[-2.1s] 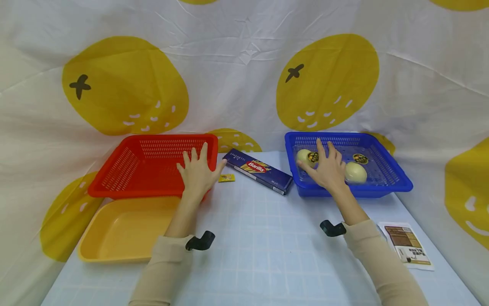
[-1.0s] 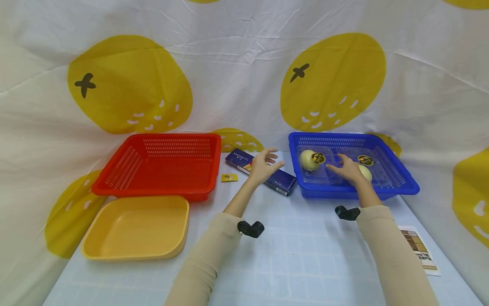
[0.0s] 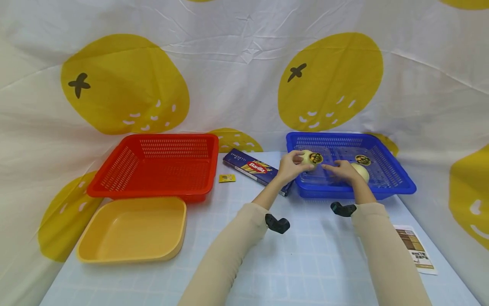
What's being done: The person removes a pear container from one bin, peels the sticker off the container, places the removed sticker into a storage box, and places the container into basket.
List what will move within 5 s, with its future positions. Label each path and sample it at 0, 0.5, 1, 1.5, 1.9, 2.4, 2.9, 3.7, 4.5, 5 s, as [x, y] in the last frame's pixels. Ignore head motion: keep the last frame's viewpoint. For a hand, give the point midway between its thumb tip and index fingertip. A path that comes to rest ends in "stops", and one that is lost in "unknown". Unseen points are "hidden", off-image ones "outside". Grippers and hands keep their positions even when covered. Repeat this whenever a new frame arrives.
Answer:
clear plastic container with pear: [316, 162] [316, 162] [316, 162] [318, 162] [318, 163] [318, 161] [320, 156] [317, 156] [294, 172] [279, 185]
round black and gold sticker: [316, 158] [316, 158] [316, 158] [318, 159] [318, 159] [317, 160] [324, 150] [319, 144] [295, 161] [279, 176]
left hand: [309, 160] [315, 157] [321, 159] [320, 160] [321, 162] [321, 162] [318, 157] [309, 158] [281, 175] [264, 191]
right hand: [331, 164] [331, 164] [331, 164] [333, 164] [334, 164] [334, 164] [342, 153] [342, 152] [317, 172] [302, 188]

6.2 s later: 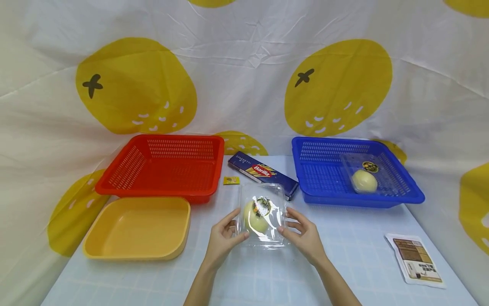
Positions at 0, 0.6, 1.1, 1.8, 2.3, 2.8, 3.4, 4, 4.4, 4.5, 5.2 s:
clear plastic container with pear: [262, 217] [254, 226] stops
round black and gold sticker: [261, 207] [253, 217] stops
left hand: [243, 224] [235, 234] [234, 234] [238, 213] [247, 210] [250, 212] [252, 212] [254, 215] stops
right hand: [283, 221] [273, 230] [272, 230] [267, 215] stops

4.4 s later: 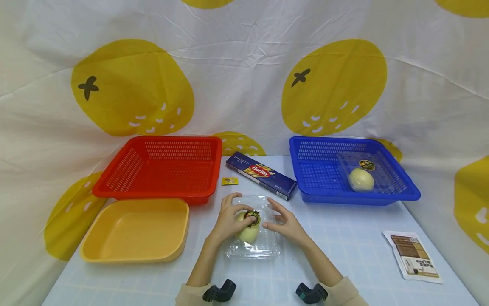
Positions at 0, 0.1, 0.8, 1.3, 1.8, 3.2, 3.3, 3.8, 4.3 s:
left hand: [253, 217] [252, 216] [252, 218] [252, 218] [257, 219] [245, 221] [245, 222] [242, 225] [249, 229]

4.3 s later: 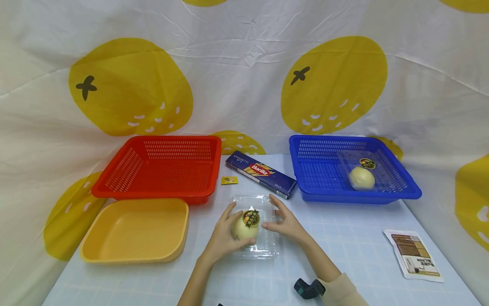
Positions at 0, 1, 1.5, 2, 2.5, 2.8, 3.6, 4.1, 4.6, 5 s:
left hand: [248, 228] [216, 216] [221, 212] [236, 215] [244, 220] [245, 220] [243, 218] stops
right hand: [266, 211] [275, 217] [275, 217] [274, 211] stops

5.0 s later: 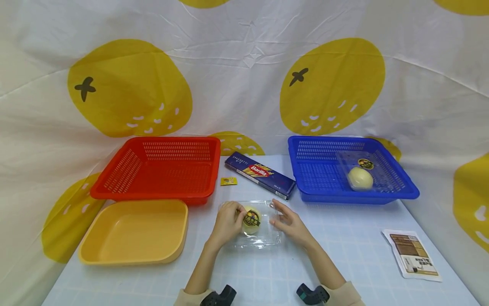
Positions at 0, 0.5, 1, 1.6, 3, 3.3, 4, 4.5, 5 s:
round black and gold sticker: [252, 218] [251, 219] [252, 218] [251, 219] [252, 221] [252, 221] [247, 217] [247, 215] [229, 220]
left hand: [244, 215] [244, 217] [244, 218] [244, 218] [243, 219] [243, 220] [237, 215] [237, 215] [217, 221]

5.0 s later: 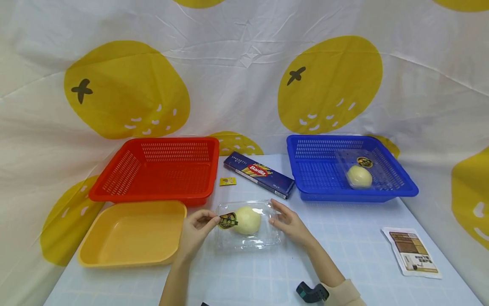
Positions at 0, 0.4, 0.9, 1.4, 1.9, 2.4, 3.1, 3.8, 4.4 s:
round black and gold sticker: [228, 220] [193, 223] [160, 222] [138, 223] [128, 220] [129, 222] [127, 221] [132, 224] [132, 224]
left hand: [216, 221] [179, 224] [146, 224] [124, 225] [114, 224] [119, 225] [118, 225] [115, 218] [127, 215]

